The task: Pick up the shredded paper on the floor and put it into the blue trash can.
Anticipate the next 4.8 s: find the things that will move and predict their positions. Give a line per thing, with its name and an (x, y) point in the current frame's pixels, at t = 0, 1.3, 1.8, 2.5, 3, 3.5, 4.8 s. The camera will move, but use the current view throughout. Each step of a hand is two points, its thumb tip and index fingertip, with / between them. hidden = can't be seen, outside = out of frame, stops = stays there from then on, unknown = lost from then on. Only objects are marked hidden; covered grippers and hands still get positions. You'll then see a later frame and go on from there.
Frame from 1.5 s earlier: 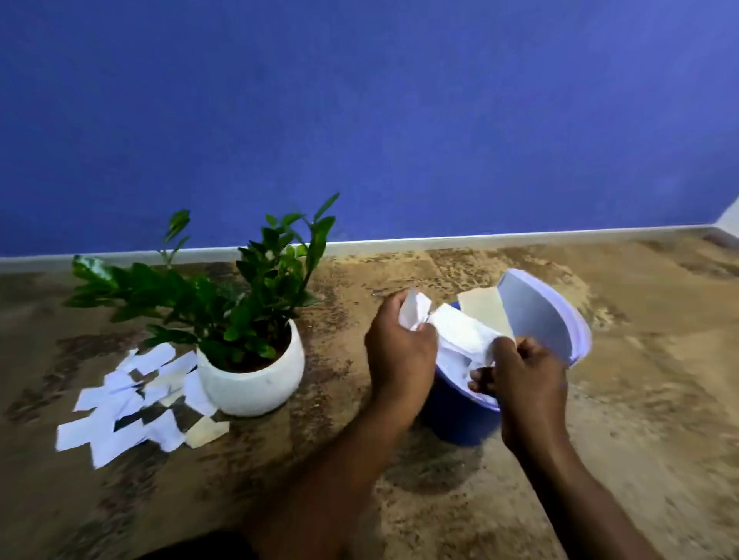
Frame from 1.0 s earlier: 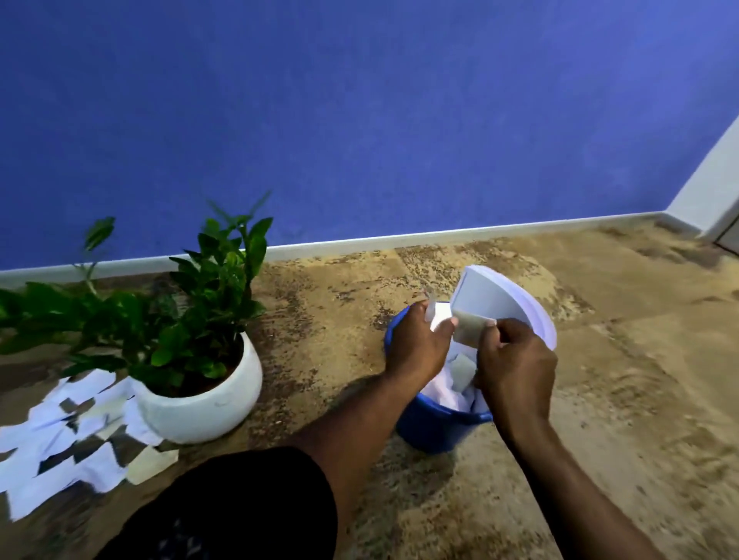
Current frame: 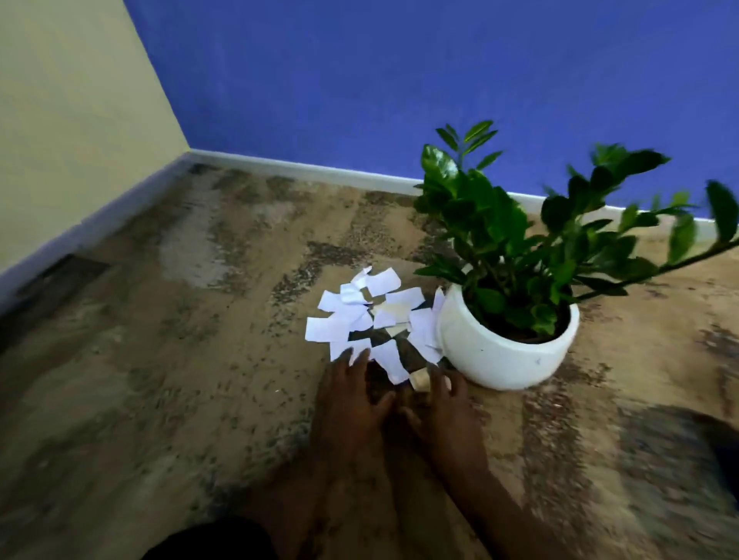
small bunch of white paper scraps: (350, 350) (354, 348) (352, 344) (420, 402) outside outside hidden
bunch of white and cream paper scraps: (404, 369) (404, 350) (406, 349) (505, 441) outside outside hidden
white paper scrap: hidden hidden hidden hidden (423, 414) (423, 414) (375, 360)
left hand: (396, 386)/(365, 345) (360, 366)/(346, 346) (349, 368)/(352, 353) (402, 413)/(395, 389) outside outside (373, 367)/(375, 351)
right hand: (400, 401)/(427, 361) (407, 365)/(411, 365) (409, 364)/(411, 362) (522, 470)/(528, 485) outside outside (400, 371)/(410, 344)

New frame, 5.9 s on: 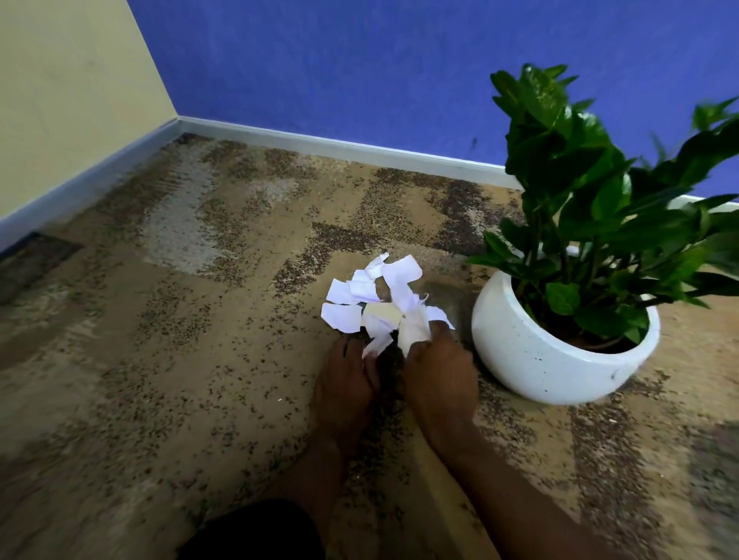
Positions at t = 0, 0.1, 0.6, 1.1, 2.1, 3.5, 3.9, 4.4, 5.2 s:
white paper scrap: (378, 342) (376, 343) (593, 417) outside outside hidden hidden hidden hidden
large bunch of white paper scraps: (412, 320) (420, 332) (646, 418) outside outside hidden hidden hidden hidden
small bunch of white paper scraps: (342, 316) (342, 316) (342, 316) (342, 316) (342, 316) (342, 316) (350, 299) (356, 302) (462, 366)
bunch of cream and white paper scraps: hidden hidden (411, 316) (411, 316) (411, 316) (411, 316) (410, 305) (405, 304) (521, 405)
left hand: (369, 351)/(367, 346) (367, 353)/(364, 340) (555, 403)/(590, 401) outside outside (397, 346)/(364, 283) (378, 322)/(375, 296) (368, 319)/(371, 304) (430, 362)/(446, 346)
right hand: (420, 338)/(424, 322) (449, 351)/(439, 344) (696, 438)/(706, 490) outside unknown

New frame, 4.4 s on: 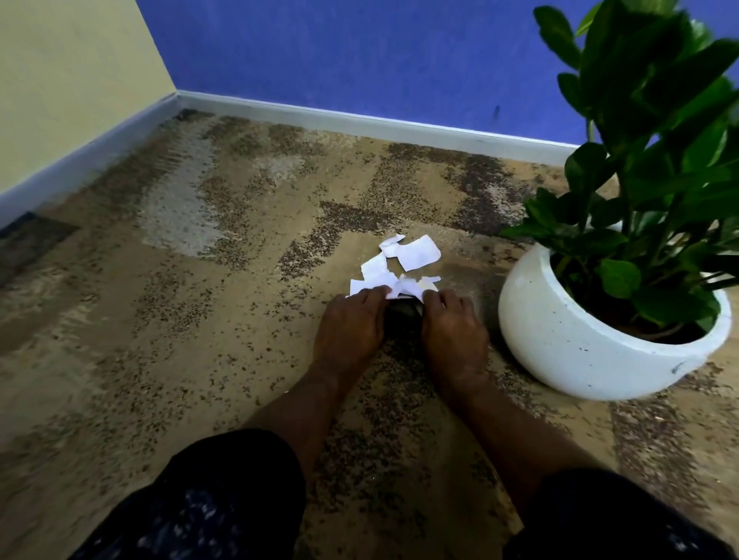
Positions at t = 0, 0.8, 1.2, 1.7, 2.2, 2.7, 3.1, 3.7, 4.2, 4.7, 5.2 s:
small bunch of white paper scraps: (369, 285) (504, 359) outside hidden hidden hidden hidden hidden hidden hidden hidden
bunch of cream and white paper scraps: (423, 288) (566, 403) hidden hidden hidden hidden hidden hidden hidden hidden hidden
bunch of white paper scraps: hidden (385, 297) (385, 297) (385, 297) (385, 297) (385, 297) (396, 299) (419, 248) (420, 253) (408, 321) outside
cream paper scrap: hidden (429, 303) (429, 303) (429, 303) (429, 303) (429, 303) (419, 298) (414, 290) (427, 281) (458, 355) outside
left hand: (382, 304)/(385, 287) (460, 352)/(478, 334) outside unknown
right hand: (429, 315)/(430, 305) (591, 427)/(571, 422) unknown

